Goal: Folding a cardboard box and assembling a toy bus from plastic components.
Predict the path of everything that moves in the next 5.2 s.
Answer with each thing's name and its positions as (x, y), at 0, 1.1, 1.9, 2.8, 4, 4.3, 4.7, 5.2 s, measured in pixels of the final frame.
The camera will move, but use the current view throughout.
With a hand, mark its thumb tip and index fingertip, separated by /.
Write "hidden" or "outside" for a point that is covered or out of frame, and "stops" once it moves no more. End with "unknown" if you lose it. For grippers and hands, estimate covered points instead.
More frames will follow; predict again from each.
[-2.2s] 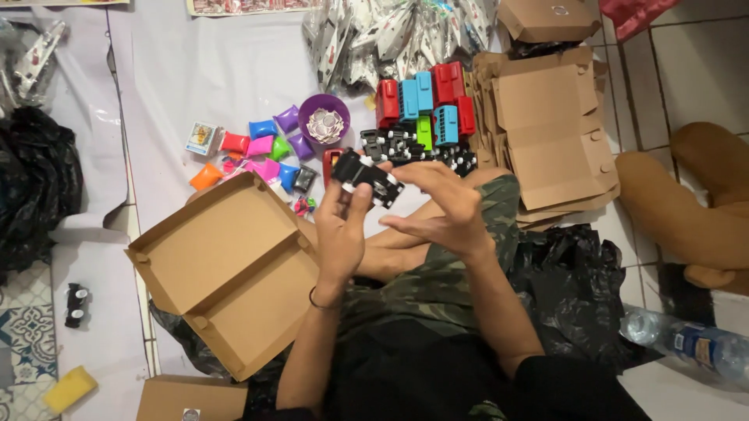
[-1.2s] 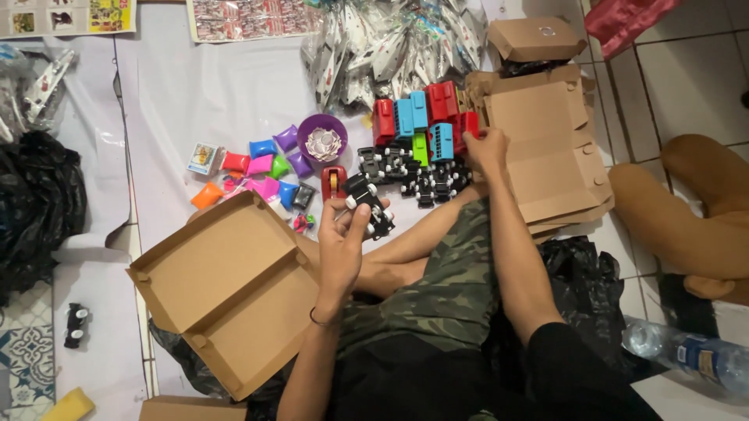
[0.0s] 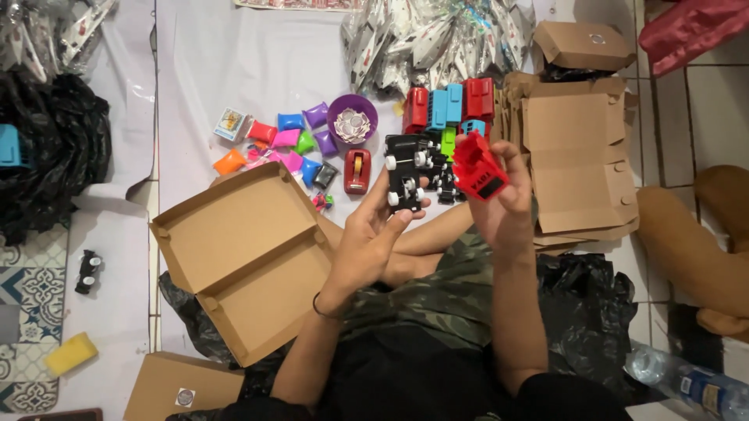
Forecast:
black toy chassis with white wheels: (406, 172) (413, 187) (400, 185) (408, 188) (400, 189) (398, 187) (406, 191) (416, 222)
red toy bus body: (479, 167) (468, 184) (477, 205) (436, 191) (419, 199) (418, 199) (430, 203) (434, 228)
left hand: (407, 212)/(389, 158) (411, 222)/(396, 179) (373, 198)/(396, 197) (407, 224)/(394, 184) (395, 232)/(386, 153) (397, 229)/(386, 150) (412, 244)/(390, 153) (431, 299)/(402, 166)
right hand: (504, 192)/(497, 151) (446, 224)/(477, 201) (524, 239)/(503, 176) (423, 235)/(454, 145) (426, 226)/(434, 150) (427, 222)/(432, 152) (434, 245)/(442, 154) (448, 291)/(459, 166)

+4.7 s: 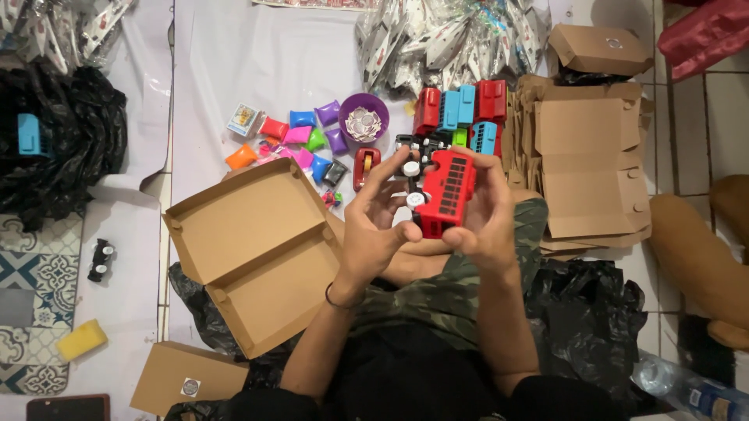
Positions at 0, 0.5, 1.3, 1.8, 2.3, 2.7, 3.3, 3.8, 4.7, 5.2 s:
black toy chassis with white wheels: (417, 187) (427, 218) (424, 205) (417, 207) (412, 210) (393, 211) (402, 215) hidden hidden hidden
red toy bus body: (446, 193) (464, 220) (443, 205) (436, 207) (431, 211) (411, 212) (421, 223) (426, 226) stops
left hand: (421, 240)/(402, 149) (440, 295)/(414, 161) (436, 252)/(425, 155) (447, 250)/(420, 161) (453, 245)/(420, 167) (434, 226)/(400, 179) (437, 245)/(412, 191) (441, 253)/(416, 190) (438, 254)/(417, 202) (426, 242)/(417, 204)
right hand: (444, 242)/(454, 152) (457, 289)/(471, 164) (432, 251)/(449, 163) (426, 252)/(440, 168) (418, 254)/(434, 178) (409, 247)/(408, 191) (426, 238)/(427, 187) (427, 242)/(431, 193) (435, 259)/(440, 199) (423, 254)/(433, 206)

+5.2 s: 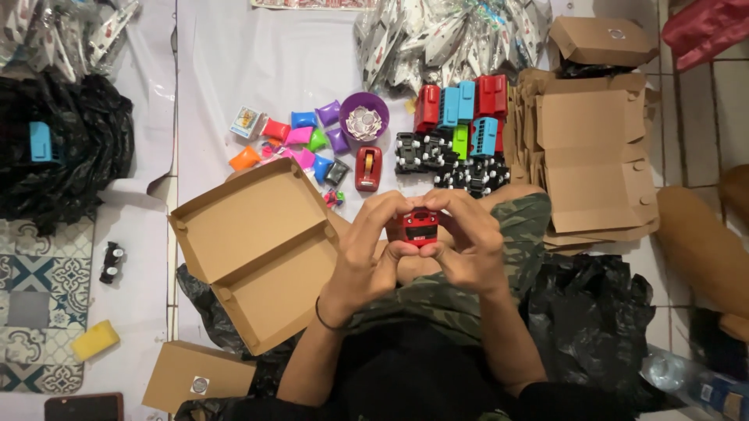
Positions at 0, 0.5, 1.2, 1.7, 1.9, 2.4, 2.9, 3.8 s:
black toy chassis with white wheels: hidden (436, 197) (421, 181) (425, 195) (426, 196) (422, 188) (429, 194) hidden
red toy bus body: (415, 227) (423, 202) (408, 181) (410, 190) (412, 191) (407, 181) (414, 181) (413, 193)
left hand: (420, 239)/(410, 202) (411, 275)/(394, 163) (420, 218)/(391, 160) (412, 219)/(388, 164) (418, 221)/(398, 168) (418, 207)/(394, 162) (416, 213)/(369, 150) (401, 193)/(392, 159)
right hand: (418, 251)/(428, 204) (416, 247)/(444, 231) (417, 222)/(425, 158) (428, 198)/(428, 152) (426, 196)/(434, 152) (429, 177)/(445, 142) (437, 183)/(455, 143) (424, 226)/(437, 159)

